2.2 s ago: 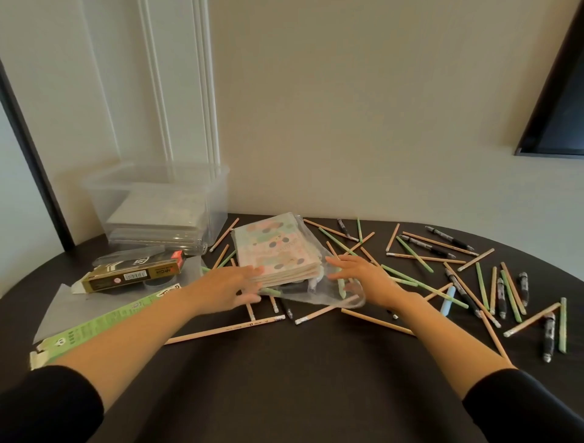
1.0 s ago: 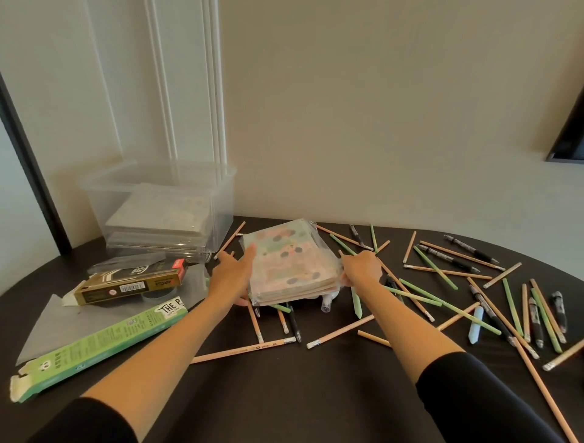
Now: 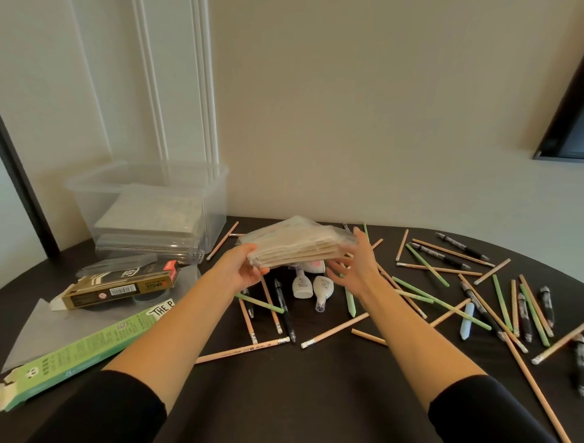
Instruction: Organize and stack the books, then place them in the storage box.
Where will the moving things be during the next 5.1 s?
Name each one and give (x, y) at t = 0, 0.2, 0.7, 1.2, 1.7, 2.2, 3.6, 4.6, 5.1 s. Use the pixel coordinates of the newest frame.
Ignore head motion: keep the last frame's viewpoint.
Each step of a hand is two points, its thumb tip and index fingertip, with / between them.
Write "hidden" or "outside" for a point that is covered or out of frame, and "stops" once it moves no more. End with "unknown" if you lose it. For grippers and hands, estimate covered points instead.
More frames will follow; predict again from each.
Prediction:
plastic-wrapped stack of pastel notebooks: (297, 243) (300, 244) (319, 204) (269, 146) (187, 126) (171, 174) (153, 196) (151, 184) (146, 181)
left hand: (259, 250)/(264, 254) (270, 253)/(274, 257) (288, 202)/(287, 208) (234, 142)/(216, 140) (151, 141)/(150, 136) (134, 179)/(129, 191) (164, 214)/(157, 215) (158, 178)/(157, 182) (208, 157)/(203, 162)
right hand: (345, 230)/(333, 242) (314, 235)/(325, 243) (352, 211)/(357, 206) (300, 150)/(305, 146) (218, 118)/(221, 111) (210, 164)/(201, 159) (178, 191)/(189, 172) (188, 180)/(201, 163) (247, 171)/(259, 159)

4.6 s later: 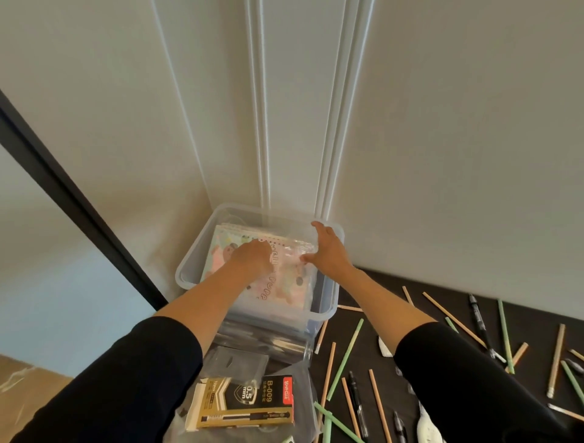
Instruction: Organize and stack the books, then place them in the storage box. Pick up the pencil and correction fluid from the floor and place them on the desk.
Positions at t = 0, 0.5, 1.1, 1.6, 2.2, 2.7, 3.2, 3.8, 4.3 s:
left hand: (268, 260)/(264, 257) (345, 294)/(335, 292) (484, 404)/(496, 432) outside outside outside outside outside outside
right hand: (299, 255)/(311, 222) (387, 295)/(400, 265) outside outside outside outside outside outside outside

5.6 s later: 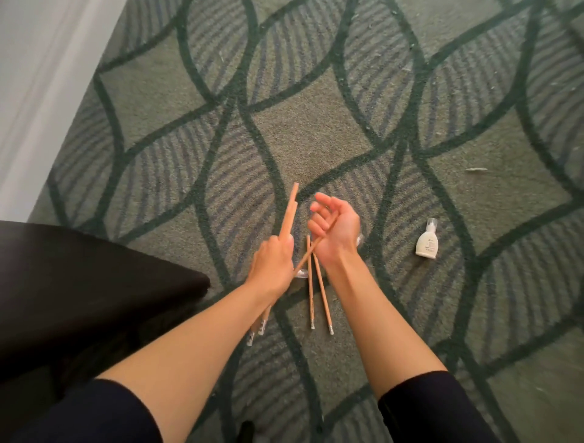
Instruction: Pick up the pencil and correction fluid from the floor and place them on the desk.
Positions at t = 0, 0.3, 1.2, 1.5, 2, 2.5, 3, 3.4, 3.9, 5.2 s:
bunch of wooden pencils: (276, 260) (255, 258) (265, 252) (254, 250) (251, 256) (277, 251) (300, 242) (211, 196) hidden hidden
white correction fluid bottle: (299, 273) (299, 273) hidden hidden (288, 274) (344, 265) (411, 268) (339, 245) hidden hidden
white correction fluid bottle: (359, 241) (359, 241) (359, 241) (359, 241) (359, 241) (353, 230) (416, 229) (337, 192) hidden hidden
white correction fluid bottle: (427, 242) (427, 242) (427, 242) (427, 242) (427, 242) (427, 242) (421, 248) (345, 220) hidden hidden
left hand: (286, 230)/(283, 239) (273, 221)/(269, 238) (269, 225)/(283, 237) (263, 232)/(268, 233) (254, 226)/(258, 227) (284, 223)/(290, 225) (314, 216)/(320, 220) (217, 156)/(233, 159) unknown
right hand: (322, 204)/(316, 199) (328, 223)/(326, 228) (269, 271)/(269, 280) (256, 273)/(259, 279) (290, 272)/(290, 264) (349, 237)/(363, 232) (425, 241)/(428, 231) (346, 204)/(344, 196) unknown

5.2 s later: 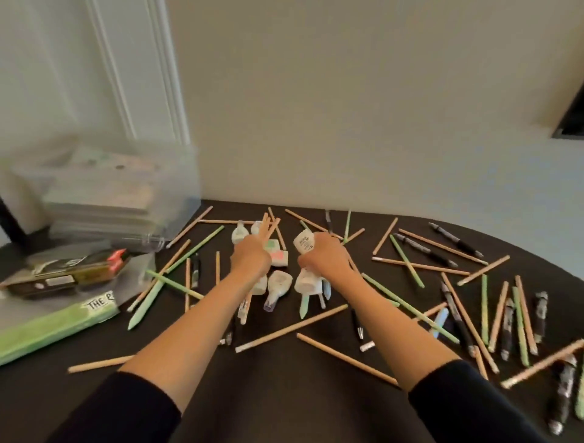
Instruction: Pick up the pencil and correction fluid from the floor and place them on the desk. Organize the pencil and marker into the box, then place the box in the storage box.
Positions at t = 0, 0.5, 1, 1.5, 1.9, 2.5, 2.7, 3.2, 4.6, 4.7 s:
bunch of wooden pencils: (255, 265) (220, 276) (188, 305) stops
white correction fluid bottle: (308, 282) (296, 280) stops
white correction fluid bottle: (305, 241) (293, 246) (290, 250) stops
white correction fluid bottle: (308, 271) (287, 269) stops
black and gold pen box: (66, 273) (66, 273) (66, 273) (74, 267) (90, 262) (234, 249) (245, 256) (232, 262) (217, 253) (221, 255)
black gel pen: (230, 331) (230, 331) (230, 331) (230, 331) (230, 331) (230, 331) (230, 331) (230, 331) (267, 257) (282, 259)
left hand: (258, 255)/(255, 240) (252, 247)/(244, 230) (141, 252)/(140, 235) (113, 273)/(123, 253) (141, 251)/(147, 231) (210, 268)/(213, 262) (207, 272)/(207, 270) (237, 283)/(226, 226) (225, 271)/(202, 227) (228, 275)/(209, 229)
right hand: (299, 259)/(309, 247) (295, 249)/(305, 237) (238, 242)/(238, 230) (210, 256)/(212, 239) (217, 255)/(217, 240) (285, 238)/(286, 238) (271, 243)/(290, 231) (260, 252)/(253, 256) (264, 265)/(270, 260) (278, 258)/(284, 251)

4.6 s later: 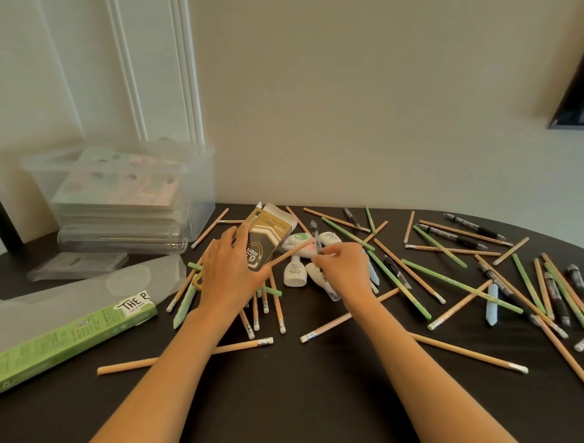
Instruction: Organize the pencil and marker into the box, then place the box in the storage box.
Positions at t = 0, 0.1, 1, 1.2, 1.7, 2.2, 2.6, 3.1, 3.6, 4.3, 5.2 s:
black and gold pen box: (257, 245) (261, 246) (270, 252) (269, 250) (274, 243) (227, 214) (191, 211) (189, 214) (192, 219) (272, 223) (310, 225)
black gel pen: (318, 242) (333, 243) (324, 242) (321, 251) hidden hidden hidden hidden hidden hidden hidden
black gel pen: (211, 268) (211, 268) (211, 268) (211, 268) (211, 268) (211, 268) (211, 268) (211, 268) (243, 205) (314, 180) hidden
black gel pen: (395, 271) (395, 271) (395, 271) (395, 271) (395, 271) (395, 271) (395, 271) (395, 271) (395, 271) hidden (404, 285)
green pencil: (269, 290) (269, 290) (269, 290) (269, 290) (269, 290) (269, 290) (233, 277) (260, 286) stops
left hand: (273, 259)/(246, 215) (276, 264)/(253, 217) (277, 273)/(273, 217) (274, 272)/(268, 214) (279, 265)/(276, 209) (240, 242)/(234, 184) (214, 228)/(197, 198) (211, 228)/(191, 206) (211, 237)/(193, 206) (283, 251)/(269, 198) (319, 246)/(306, 201)
right hand: (314, 251)/(316, 248) (327, 243)/(330, 237) (327, 234)/(318, 234) (328, 235)/(322, 229) (315, 243)/(305, 243) (288, 214)/(278, 209) (250, 279)/(255, 273) (233, 257)/(239, 255) (260, 220)/(262, 221) (329, 187)/(324, 184) (395, 281)/(406, 279)

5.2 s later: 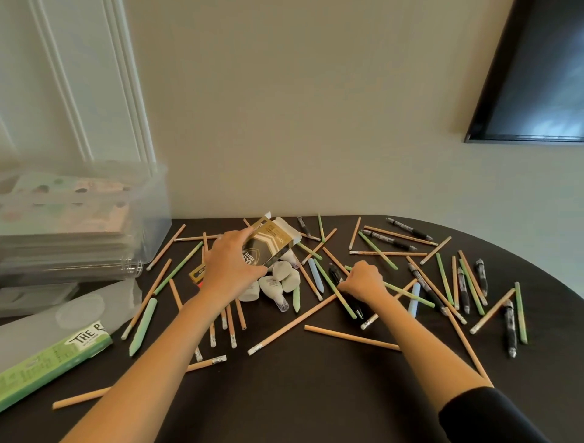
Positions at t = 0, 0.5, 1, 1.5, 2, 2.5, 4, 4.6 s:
black and gold pen box: (254, 250) (256, 253) (248, 251) (238, 211) (247, 212) (259, 217) (323, 208) (282, 222)
black gel pen: (345, 290) (328, 212) hidden hidden hidden hidden hidden hidden
black gel pen: (303, 227) (303, 227) (303, 227) (303, 227) (300, 224) (310, 169) hidden hidden
black gel pen: (390, 241) (390, 241) (390, 241) (390, 241) (390, 241) (390, 241) (385, 234) (352, 178)
left hand: (266, 265)/(253, 224) (264, 271)/(264, 225) (257, 271)/(259, 221) (249, 226)/(242, 189) (251, 228)/(247, 191) (267, 231)/(261, 193) (329, 223)/(329, 188) (286, 244)/(287, 208)
right hand: (338, 287)/(347, 284) (326, 209)/(325, 205) (290, 232)/(277, 231) (323, 219)/(322, 223) (306, 227)/(313, 230) (288, 183)/(289, 179) (390, 236)/(391, 230) (347, 178)/(359, 167)

